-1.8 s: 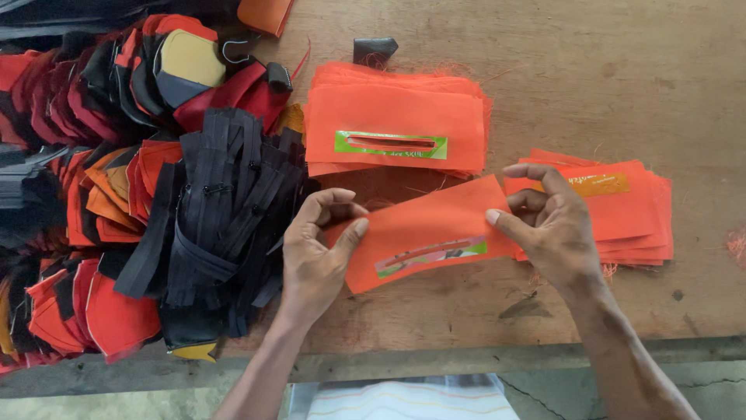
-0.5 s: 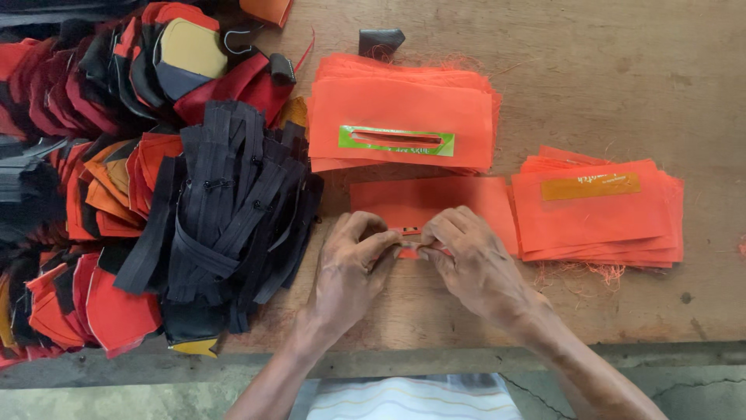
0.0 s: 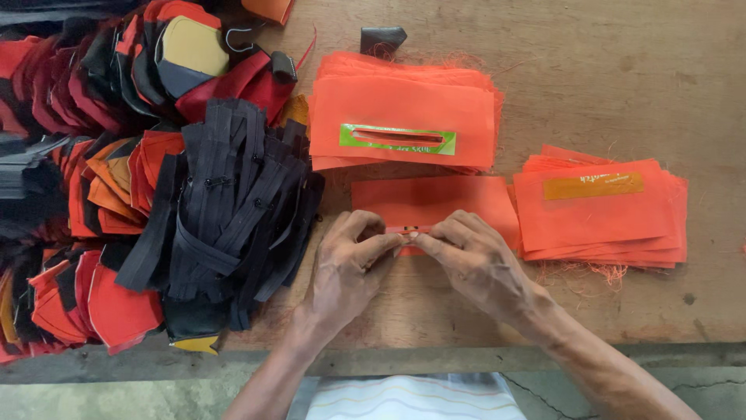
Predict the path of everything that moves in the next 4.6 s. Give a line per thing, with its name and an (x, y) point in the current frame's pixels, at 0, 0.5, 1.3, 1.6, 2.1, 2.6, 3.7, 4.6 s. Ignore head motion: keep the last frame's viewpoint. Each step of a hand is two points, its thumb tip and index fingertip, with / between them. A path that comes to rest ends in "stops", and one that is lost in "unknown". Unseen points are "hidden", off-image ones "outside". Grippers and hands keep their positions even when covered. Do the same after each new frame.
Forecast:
orange fabric panel with pink and green strip: (434, 213) (433, 214) (433, 214) (433, 214) (435, 215) (418, 216) (420, 216) (415, 219)
left hand: (398, 251)/(402, 239) (390, 262)/(398, 246) (386, 265)/(397, 247) (385, 266)/(396, 249) (380, 250)/(379, 236) (381, 245)/(369, 220) (385, 292)/(404, 259) (392, 292)/(412, 245)
right hand: (436, 254)/(416, 236) (434, 261)/(417, 240) (426, 260)/(415, 244) (431, 262)/(416, 243) (434, 265)/(417, 244) (412, 263)/(401, 246) (441, 267)/(424, 242) (478, 273)/(454, 243)

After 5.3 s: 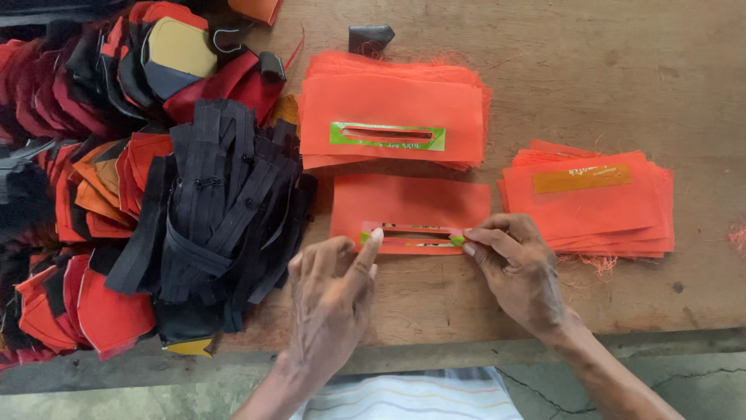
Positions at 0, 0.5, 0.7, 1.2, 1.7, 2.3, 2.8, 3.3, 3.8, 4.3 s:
orange fabric panel with pink and green strip: (410, 216) (388, 217) (389, 209) (376, 218) (416, 199) (446, 202) (453, 209) (442, 215) (442, 210) (445, 207)
left hand: (373, 275)/(377, 236) (420, 243)/(419, 229) (430, 241)/(426, 230) (428, 244)/(423, 226) (419, 242)/(397, 212) (381, 220)/(373, 207) (385, 238)/(389, 217) (391, 235)/(377, 220) (384, 227)/(368, 212) (377, 217)/(358, 204)
right hand: (467, 246)/(467, 230) (476, 253)/(486, 216) (483, 249)/(469, 210) (454, 229)/(449, 199) (472, 223)/(481, 188) (500, 221)/(540, 164) (506, 226)/(511, 191) (495, 244)/(504, 207) (499, 236)/(506, 197) (499, 232)/(508, 193)

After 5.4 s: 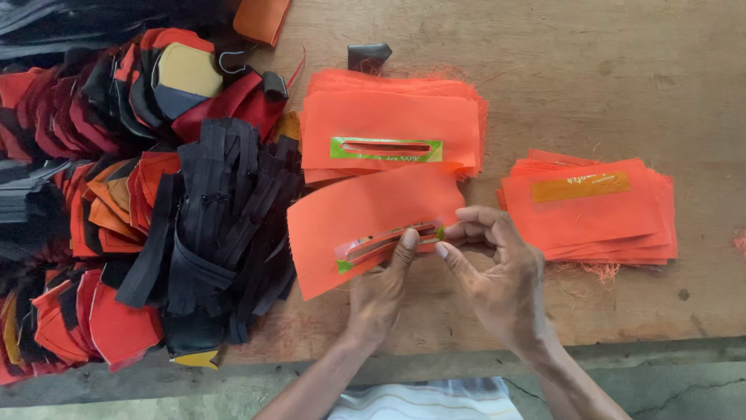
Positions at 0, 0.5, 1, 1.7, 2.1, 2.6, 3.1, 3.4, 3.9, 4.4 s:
orange fabric panel with pink and green strip: (378, 225) (377, 250) (366, 218) (373, 220) (385, 230) (376, 227) (386, 221) (416, 218) (428, 217) (449, 227)
left hand: (414, 234)/(414, 220) (420, 246)/(431, 228) (404, 238)/(411, 224) (404, 247)/(412, 236) (423, 247)/(421, 234) (418, 251)/(414, 227) (421, 252)/(419, 231) (409, 244)/(403, 219) (416, 242)/(405, 220) (398, 246)/(399, 225)
right hand: (442, 247)/(462, 212) (437, 235)/(455, 210) (439, 232)/(454, 214) (443, 248)/(452, 183) (438, 244)/(454, 208) (441, 243)/(451, 204) (444, 251)/(455, 217) (470, 248)/(487, 212) (475, 249)/(502, 210) (521, 253)/(516, 244)

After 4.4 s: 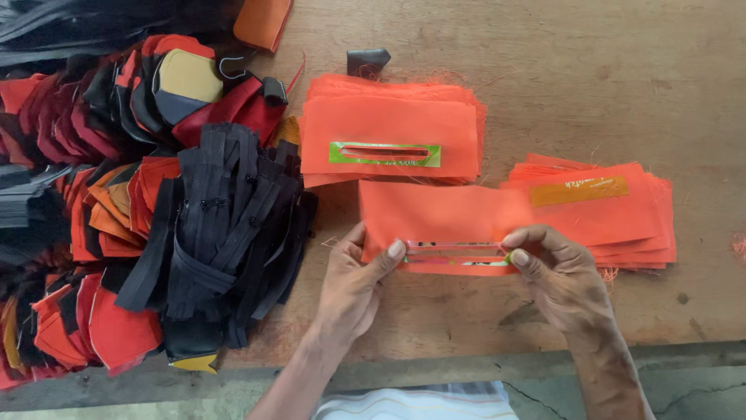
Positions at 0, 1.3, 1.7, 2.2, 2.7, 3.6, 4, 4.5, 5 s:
orange fabric panel with pink and green strip: (446, 228) (390, 132) stops
orange fabric panel with amber strip: (584, 209) (584, 209) (583, 205) (582, 203) (660, 197) (424, 251) (420, 259) (423, 262) (427, 259)
left hand: (396, 247)/(396, 226) (401, 202)/(382, 132) (471, 231)/(488, 176) (497, 260)/(509, 218) (533, 252)/(533, 213) (384, 247)/(383, 214) (389, 250)/(389, 235) (392, 254)/(390, 246) (390, 263)/(394, 249)
right hand: (520, 252)/(514, 244) (462, 207)/(468, 166) (529, 222)/(541, 214) (545, 213)/(546, 213) (635, 224)/(634, 225) (424, 245)/(419, 228) (411, 248)/(406, 239) (426, 262)/(409, 243) (428, 267)/(409, 244)

